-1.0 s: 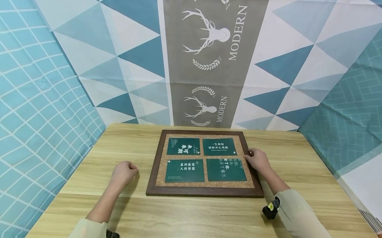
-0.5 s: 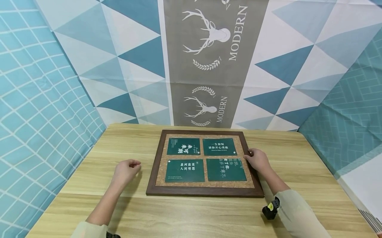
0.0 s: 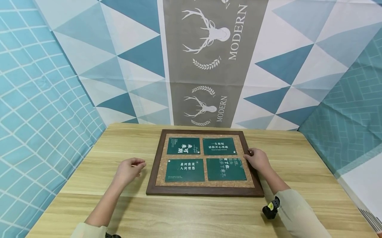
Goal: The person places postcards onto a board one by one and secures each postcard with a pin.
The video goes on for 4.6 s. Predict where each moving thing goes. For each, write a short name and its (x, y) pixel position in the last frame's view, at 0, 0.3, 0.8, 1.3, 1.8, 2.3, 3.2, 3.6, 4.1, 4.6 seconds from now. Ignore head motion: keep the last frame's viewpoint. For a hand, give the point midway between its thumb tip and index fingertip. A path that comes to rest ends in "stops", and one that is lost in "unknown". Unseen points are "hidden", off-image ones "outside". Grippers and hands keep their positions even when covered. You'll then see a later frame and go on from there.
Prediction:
small white pushpin: (146, 163) (149, 162) (154, 161) (157, 162) (159, 161) (162, 162) (171, 163) (177, 163) (187, 165) (195, 168)
left hand: (140, 165) (144, 164) (149, 163) (151, 163) (153, 163) (156, 163) (165, 164) (171, 164) (184, 167) (192, 170)
right hand: (245, 154) (245, 154) (244, 154) (238, 156) (227, 161) (223, 165) (220, 171) stops

